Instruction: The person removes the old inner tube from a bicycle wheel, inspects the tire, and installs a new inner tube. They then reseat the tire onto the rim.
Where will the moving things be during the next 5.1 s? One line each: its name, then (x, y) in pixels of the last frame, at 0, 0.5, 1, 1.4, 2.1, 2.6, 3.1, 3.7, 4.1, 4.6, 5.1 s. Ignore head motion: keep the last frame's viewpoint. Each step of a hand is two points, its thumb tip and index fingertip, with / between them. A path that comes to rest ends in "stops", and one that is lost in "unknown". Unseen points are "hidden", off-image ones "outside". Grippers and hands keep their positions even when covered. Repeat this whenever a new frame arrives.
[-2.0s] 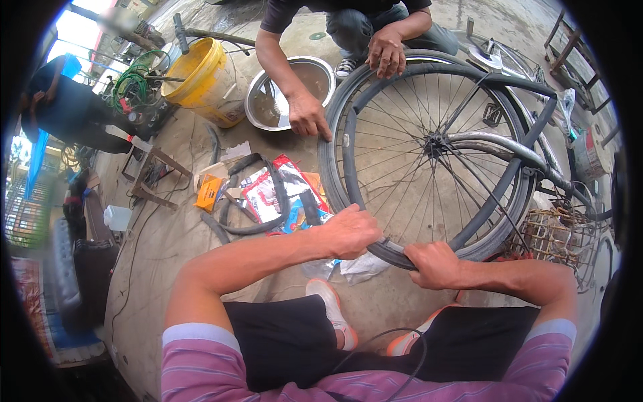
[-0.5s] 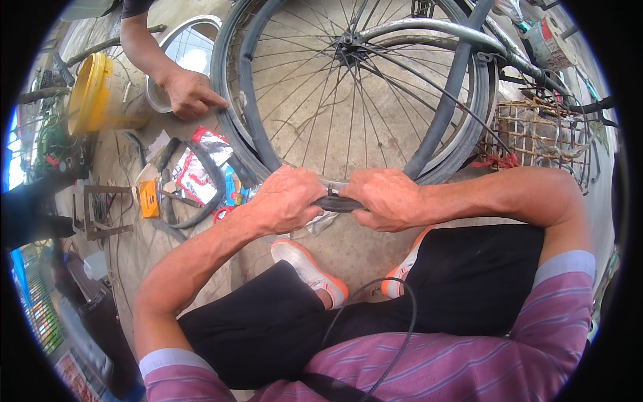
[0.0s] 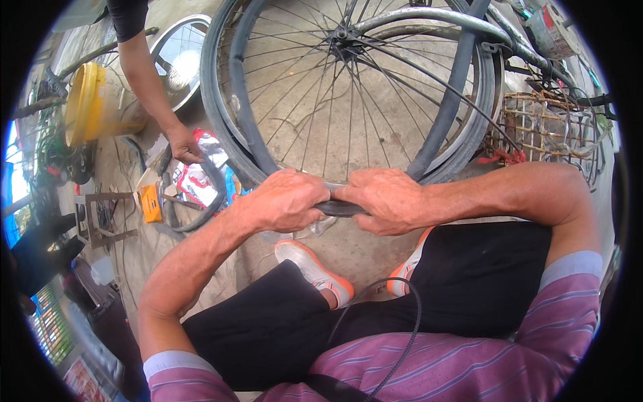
long dark gray inner tube: (240, 90) (240, 94) (239, 98) (238, 94) (234, 91) (235, 93) (234, 91) (234, 95) (246, 82) (266, 80) (224, 119)
left hand: (317, 216)/(315, 205) (321, 208)/(318, 202) (320, 205)/(317, 201) (321, 203)/(323, 197) (321, 187)/(314, 222) (319, 190)/(320, 206) (315, 186)/(318, 198) (322, 182)/(327, 190) (347, 229)/(342, 236) (271, 81)/(253, 77) (215, 145)/(207, 145)
right hand: (363, 216)/(345, 201) (361, 213)/(346, 197) (361, 214)/(356, 200) (364, 217)/(359, 202) (356, 204)/(350, 198) (356, 212)/(349, 202) (362, 186)/(340, 163) (363, 173)/(339, 162) (387, 170)/(388, 162) (373, 200)/(373, 175) (376, 199)/(374, 185)

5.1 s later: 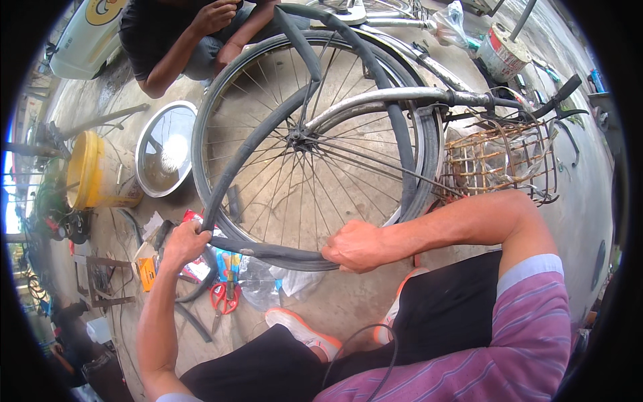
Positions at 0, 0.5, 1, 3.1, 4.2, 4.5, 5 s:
spoked bicycle wheel with tire: (299, 141) (303, 139) (300, 141) (310, 135) (313, 135) (312, 132) (317, 129)
long dark gray inner tube: (213, 206) (231, 154) (205, 154) (218, 132) (217, 200) (212, 197) (228, 207)
left hand: (207, 227)/(200, 227) (228, 160)/(221, 156) (199, 164)/(195, 163) (219, 129)/(215, 130) (277, 265)/(274, 236) (269, 262)/(271, 234) (213, 238)/(211, 236)
right hand: (345, 264)/(342, 253) (349, 268)/(341, 251) (371, 256)/(365, 245) (409, 39)/(404, 24) (348, 272)/(332, 249) (350, 266)/(331, 247) (331, 260)/(323, 238)

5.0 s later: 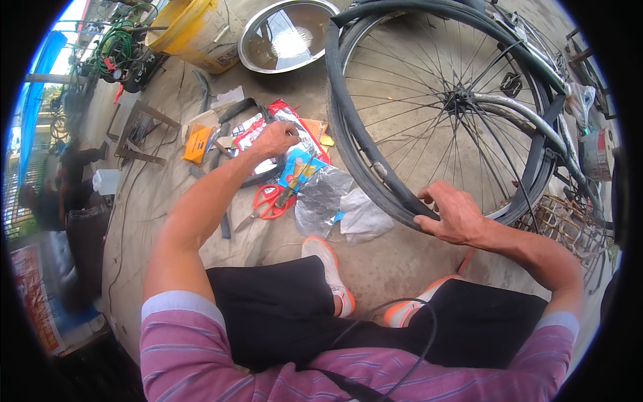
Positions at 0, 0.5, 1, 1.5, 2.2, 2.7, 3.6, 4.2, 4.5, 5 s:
spoked bicycle wheel with tire: (457, 103) (458, 107) (457, 106) (457, 102) (455, 102) (456, 103) (453, 102) (443, 100) stops
long dark gray inner tube: (349, 116) (341, 97) (339, 97) (342, 97) (339, 97) (342, 96) (338, 93) (341, 79) (335, 82) (354, 91)
short black rubber strip: hidden hidden (306, 132) (355, 177) (359, 174) (371, 184) hidden hidden hidden hidden
left hand: (298, 139)/(294, 136) (331, 133)/(326, 129) (290, 123)/(295, 122) (346, 163)/(352, 166) (341, 136)/(337, 131) (364, 170)/(370, 160) (352, 180)/(354, 174) (350, 190)/(355, 181) (365, 211)/(367, 197) (400, 211)/(408, 198)
right hand: (419, 222)/(422, 198) (397, 199)/(401, 176) (398, 197)/(396, 173) (399, 200)/(389, 169) (389, 195)/(386, 172) (390, 195)/(387, 175) (390, 222)/(384, 195) (395, 221)/(389, 207) (410, 234)/(406, 220) (423, 241)/(429, 224)

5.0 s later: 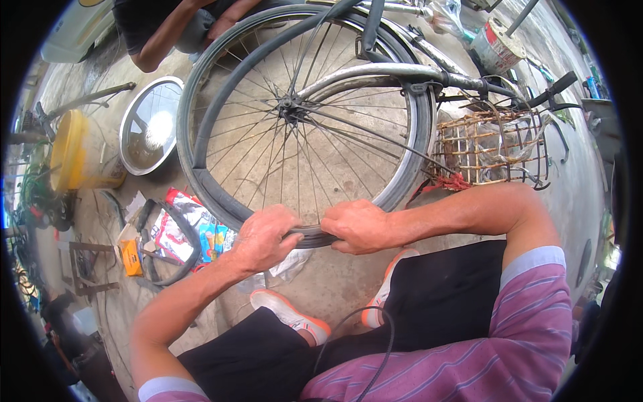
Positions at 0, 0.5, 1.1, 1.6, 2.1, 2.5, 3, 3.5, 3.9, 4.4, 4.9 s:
long dark gray inner tube: (200, 161) (207, 137) (176, 183) (130, 160) (178, 154) (188, 172) (187, 171) (188, 164) (185, 163) (193, 175) (196, 175)
left hand: (296, 237)/(296, 222) (210, 143)/(198, 139) (178, 194)/(171, 190) (140, 156)/(137, 167) (187, 168)/(191, 162) (261, 237)/(259, 215) (254, 245)/(251, 237) (302, 254)/(300, 241) (266, 248)/(269, 223) (310, 249)/(308, 238) (262, 229)/(260, 222)
right hand: (338, 247)/(334, 230) (348, 242)/(340, 225) (357, 233)/(348, 223) (366, 231)/(357, 218) (370, 227)/(362, 217) (377, 220)/(370, 214) (354, 238)/(340, 229) (341, 241)/(335, 231) (347, 243)/(341, 231) (335, 249)/(326, 234) (354, 240)/(351, 225)

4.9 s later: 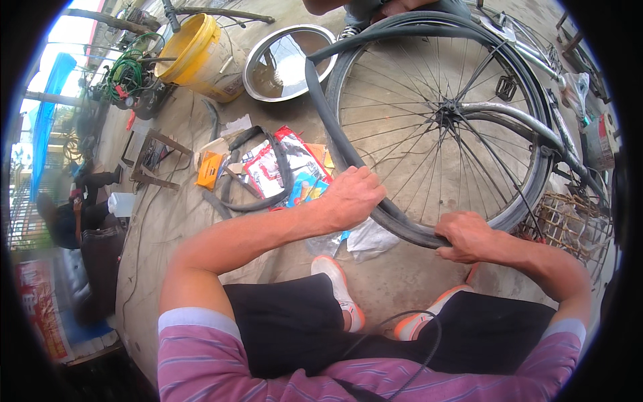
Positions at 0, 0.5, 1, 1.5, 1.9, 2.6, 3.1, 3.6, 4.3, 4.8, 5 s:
long dark gray inner tube: (333, 126) (331, 130) (317, 139) (312, 129) (305, 119) (335, 131) (315, 117) (320, 131) (336, 128) stops
left hand: (372, 204)/(373, 197) (372, 226)/(372, 216) (406, 240)/(412, 228) (373, 218)/(378, 190) (366, 224)/(365, 211) (396, 233)/(397, 217) (363, 219)/(378, 193) (377, 234)/(372, 219) (370, 206)/(368, 193) (366, 229)/(361, 214) (372, 233)/(365, 219)
right hand: (441, 253)/(445, 240) (444, 256)/(444, 239) (431, 254)/(432, 239) (433, 254)/(435, 241) (431, 254)/(430, 236) (425, 251)/(428, 239) (431, 251)/(430, 238) (422, 253)/(426, 240) stops

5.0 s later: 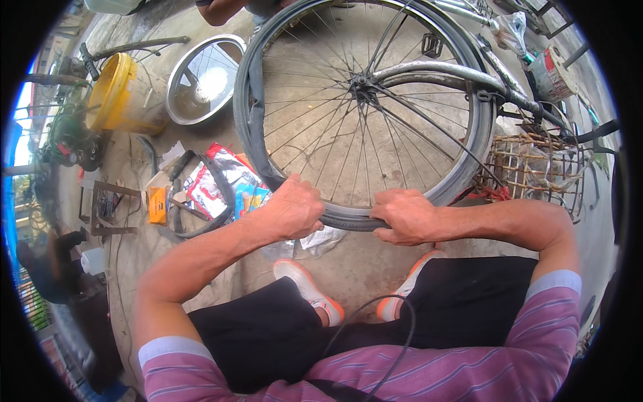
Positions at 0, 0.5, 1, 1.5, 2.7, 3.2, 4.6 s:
long dark gray inner tube: (256, 131) (266, 141) (262, 135) (283, 156) (313, 192) (314, 193) (302, 186)
left hand: (317, 227)/(306, 215) (301, 208)/(301, 199) (300, 200)/(288, 191) (356, 233)/(351, 219) (299, 184)/(301, 181) (293, 185)/(291, 178) (266, 176)/(271, 161)
right hand: (379, 234)/(378, 220) (374, 230)/(374, 218) (378, 231)/(377, 217) (376, 231)/(372, 214) (378, 229)/(380, 214) (357, 229)/(351, 205) (363, 230)/(358, 219)

